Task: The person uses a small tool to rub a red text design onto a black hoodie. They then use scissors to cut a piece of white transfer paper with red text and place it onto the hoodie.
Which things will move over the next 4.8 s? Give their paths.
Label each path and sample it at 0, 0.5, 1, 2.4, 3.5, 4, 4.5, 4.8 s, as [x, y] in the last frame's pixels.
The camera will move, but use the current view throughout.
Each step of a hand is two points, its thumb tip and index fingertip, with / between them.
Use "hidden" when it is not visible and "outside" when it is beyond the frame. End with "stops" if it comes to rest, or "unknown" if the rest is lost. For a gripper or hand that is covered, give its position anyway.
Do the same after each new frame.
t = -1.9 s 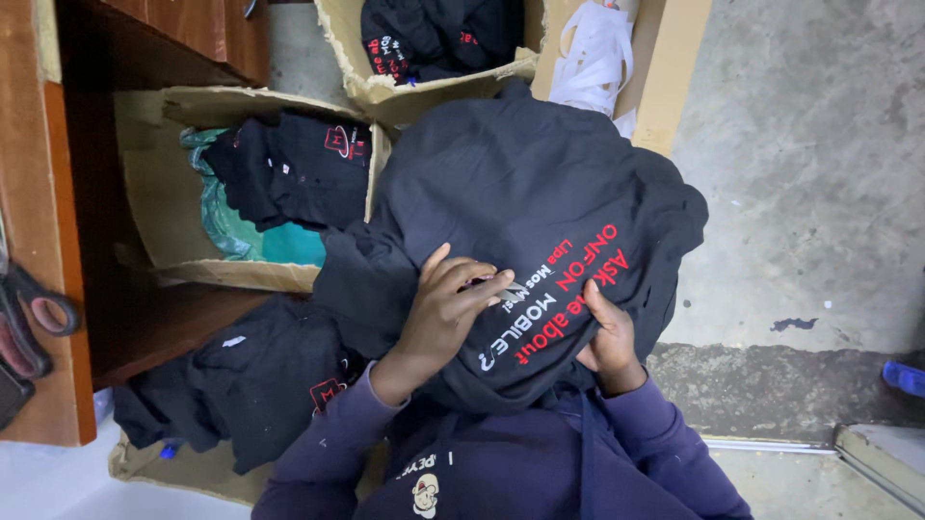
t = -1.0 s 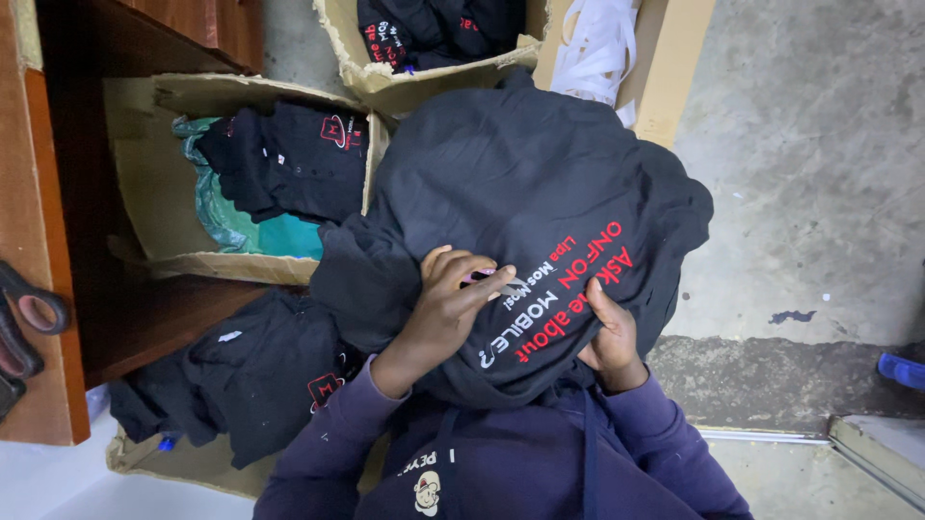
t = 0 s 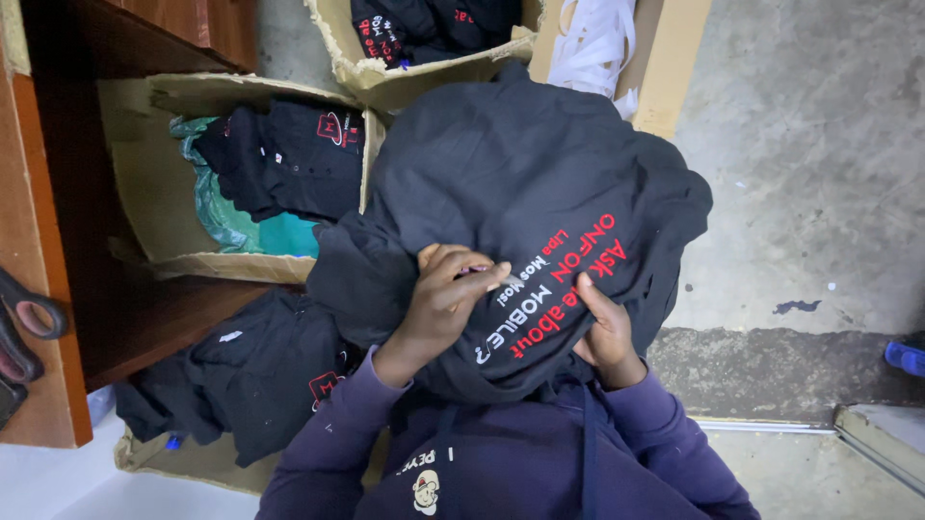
black shirt with red and white lettering: [526, 241] [504, 221] [522, 221] stops
pink thread snips: [486, 273] [497, 295] [503, 253] [494, 255] [502, 255] [510, 255] stops
left hand: [497, 290]/[509, 278] [507, 315]/[516, 296] [507, 277]/[520, 259] [501, 278]/[520, 263] [507, 273]/[524, 260] [516, 279]/[529, 255] [516, 277]/[528, 252] [521, 278]/[533, 258]
right hand: [581, 290]/[569, 269] [535, 240]/[531, 214] [556, 272]/[559, 253] [557, 273]/[561, 256] [555, 273]/[564, 247] [556, 273]/[570, 247] stops

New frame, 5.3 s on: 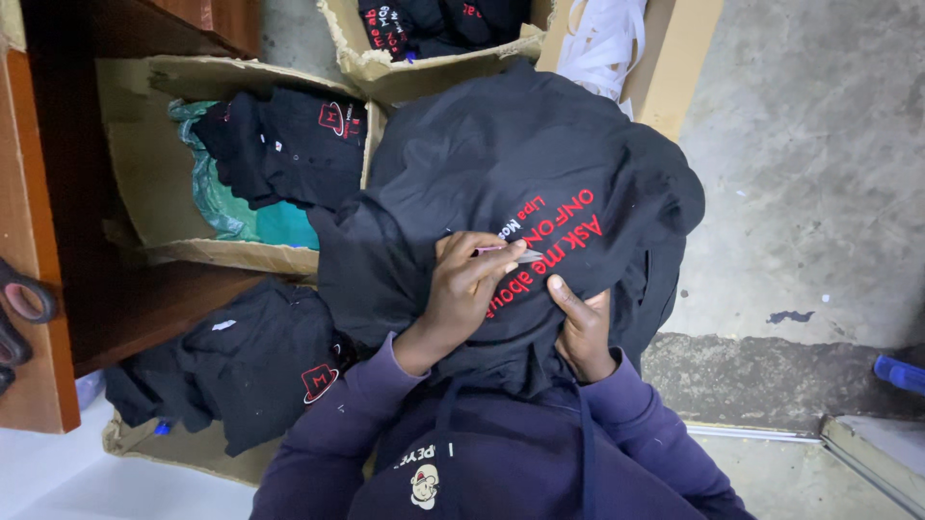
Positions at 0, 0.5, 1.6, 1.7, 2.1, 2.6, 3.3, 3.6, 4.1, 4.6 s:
pink thread snips: [509, 253] [530, 239] [525, 241] [524, 239] [529, 239] [525, 231] [524, 232] [524, 235] [526, 231] [533, 240]
left hand: [513, 272]/[526, 254] [536, 266]/[550, 240] [527, 261]/[541, 247] [525, 259]/[538, 243] [530, 258]/[547, 243] [527, 254]/[541, 231] [529, 255]/[543, 237] [531, 251]/[545, 237] [529, 249]/[542, 236] [535, 259]/[548, 238]
right hand: [554, 281]/[575, 251] [571, 284]/[589, 251] [561, 290]/[575, 251] [561, 288]/[573, 249] [555, 293]/[568, 253] [556, 315]/[553, 270] [563, 311]/[558, 267] [559, 314]/[555, 267] [559, 316]/[552, 267] [581, 266]/[585, 235]

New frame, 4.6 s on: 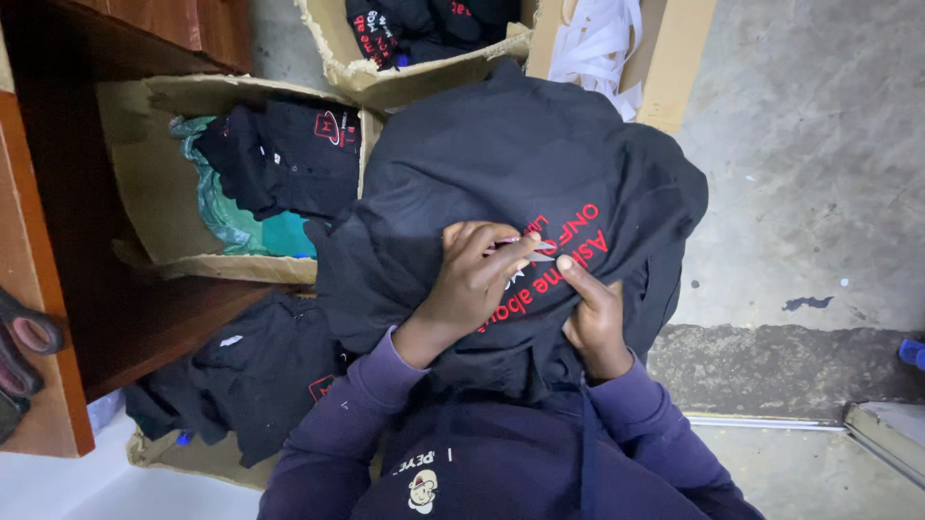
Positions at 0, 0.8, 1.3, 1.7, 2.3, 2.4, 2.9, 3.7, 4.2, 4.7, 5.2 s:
black shirt with red and white lettering: [523, 234] [521, 230] [522, 230] [522, 232] [520, 235] [519, 235] [517, 231] [514, 225] [508, 230] [508, 238] [497, 235]
pink thread snips: [523, 250] [523, 230] [522, 231] [522, 230] [520, 234] [519, 231] [521, 227] [470, 308] [442, 354] [380, 355] [472, 406]
left hand: [527, 269]/[539, 248] [535, 255]/[542, 230] [534, 253]/[540, 228] [535, 254]/[542, 230] [533, 248]/[540, 235] [533, 248]/[539, 233] [534, 247]/[538, 224] [486, 235]/[481, 188] [447, 358]/[480, 326] [420, 386]/[469, 366] [482, 417]/[522, 369]
right hand: [577, 271]/[581, 238] [559, 269]/[572, 236] [559, 267]/[572, 233] [557, 265]/[573, 229] [557, 271]/[570, 237] [556, 272]/[569, 236] [563, 267]/[574, 232] [576, 273]/[590, 242] [646, 250]/[587, 215] [572, 288]/[571, 266] [609, 260]/[569, 235]

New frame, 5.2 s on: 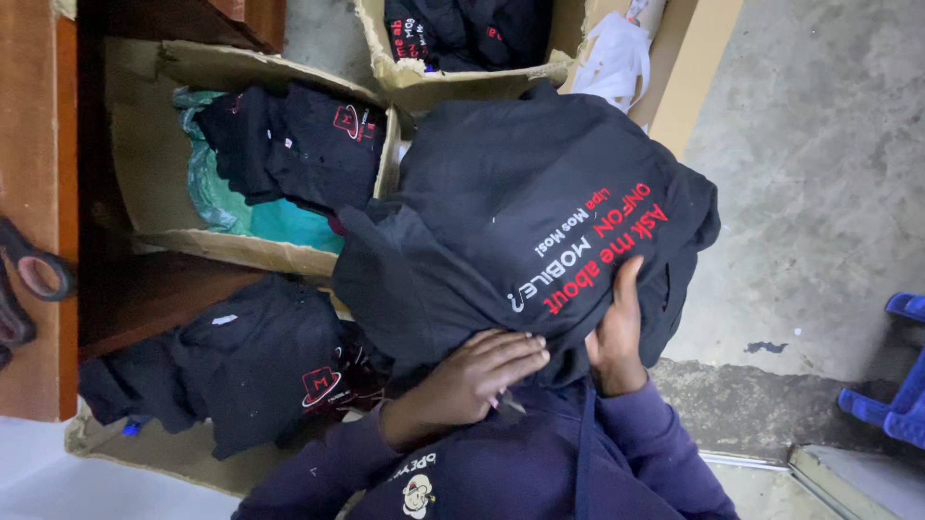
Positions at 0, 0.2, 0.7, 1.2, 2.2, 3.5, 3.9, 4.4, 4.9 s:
pink thread snips: [500, 396] [490, 389] [486, 352] [498, 313] [506, 314] [502, 301] [504, 277] stops
left hand: [512, 405]/[550, 364] [516, 388]/[544, 376] [497, 352]/[506, 347] [504, 335]/[510, 301] [518, 333]/[523, 303] [509, 315]/[515, 292] [507, 298]/[523, 280] stops
right hand: [631, 272]/[591, 247] [560, 329]/[568, 290] [585, 293]/[586, 278] [580, 293]/[589, 269] [579, 292]/[583, 270] [582, 289]/[573, 278] [573, 301]/[585, 271] [577, 297]/[581, 274] [578, 297]/[576, 278]

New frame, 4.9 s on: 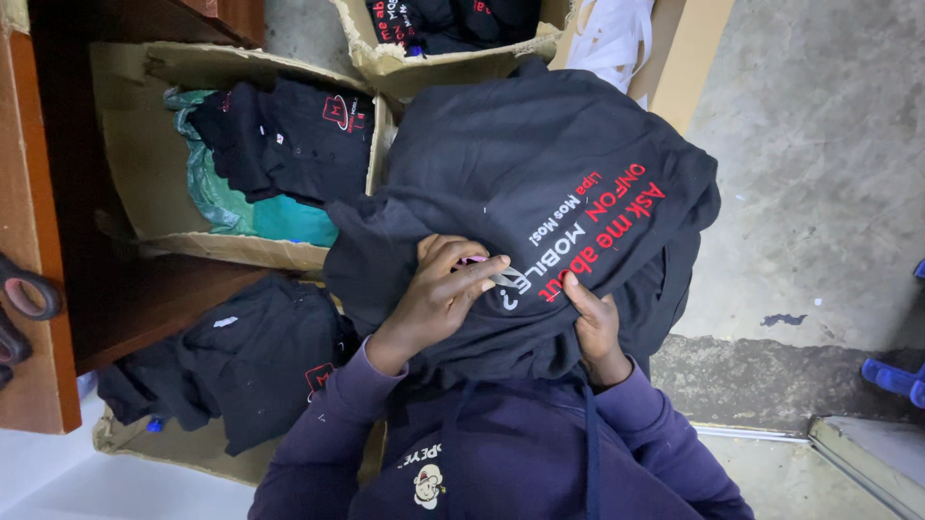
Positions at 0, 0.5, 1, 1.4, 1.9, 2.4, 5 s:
black shirt with red and white lettering: [528, 220] [527, 218] [529, 222] [529, 219] [530, 222] [536, 223] [510, 208]
pink thread snips: [488, 269] [489, 266] [493, 265] [494, 262] [514, 262] [542, 240] outside
left hand: [492, 291]/[510, 270] [493, 290]/[509, 270] [501, 288]/[514, 271] [499, 284]/[510, 267] [513, 286]/[526, 261] [536, 264]/[546, 236] [40, 368]/outside
right hand: [575, 283]/[574, 263] [576, 284]/[575, 264] [575, 287]/[578, 265] [570, 288]/[578, 258] [545, 300]/[558, 271] [569, 292]/[571, 255] [608, 220]/[584, 200]

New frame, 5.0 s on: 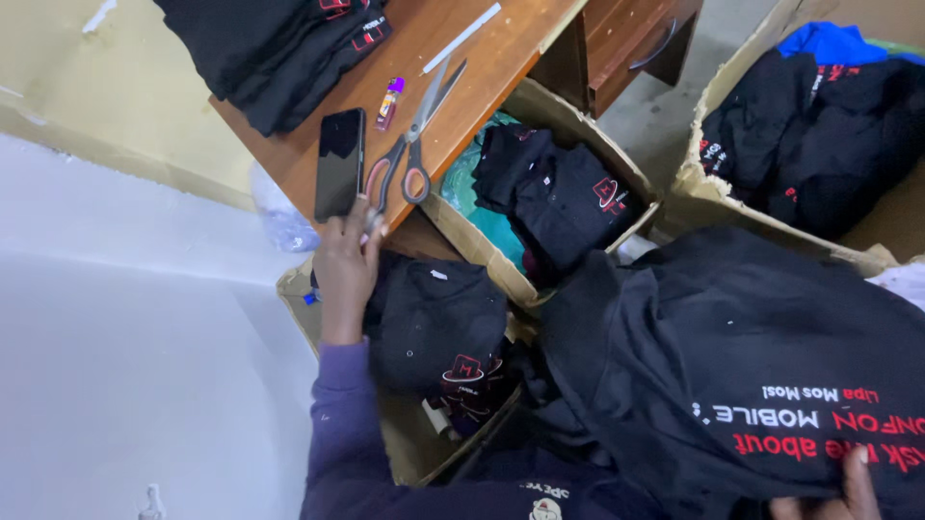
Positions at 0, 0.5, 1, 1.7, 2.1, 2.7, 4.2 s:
black shirt with red and white lettering: [752, 373] [755, 369] [733, 382] [757, 384] [759, 383] [761, 383] [752, 383]
purple lighter: [389, 104] [389, 104] [442, 146] [737, 409] [759, 409] hidden hidden
left hand: [384, 234]/[363, 206] [365, 169]/[369, 168] [485, 155]/[475, 157] [743, 392]/[721, 438] [763, 395]/[744, 430] [802, 370]/[756, 405] [825, 443]/[761, 451]
right hand: [872, 459]/[838, 420] [854, 454]/[842, 423] [810, 481]/[777, 434] [743, 467]/[752, 442] [742, 477]/[752, 450] [749, 479]/[761, 451] [726, 488]/[727, 482]

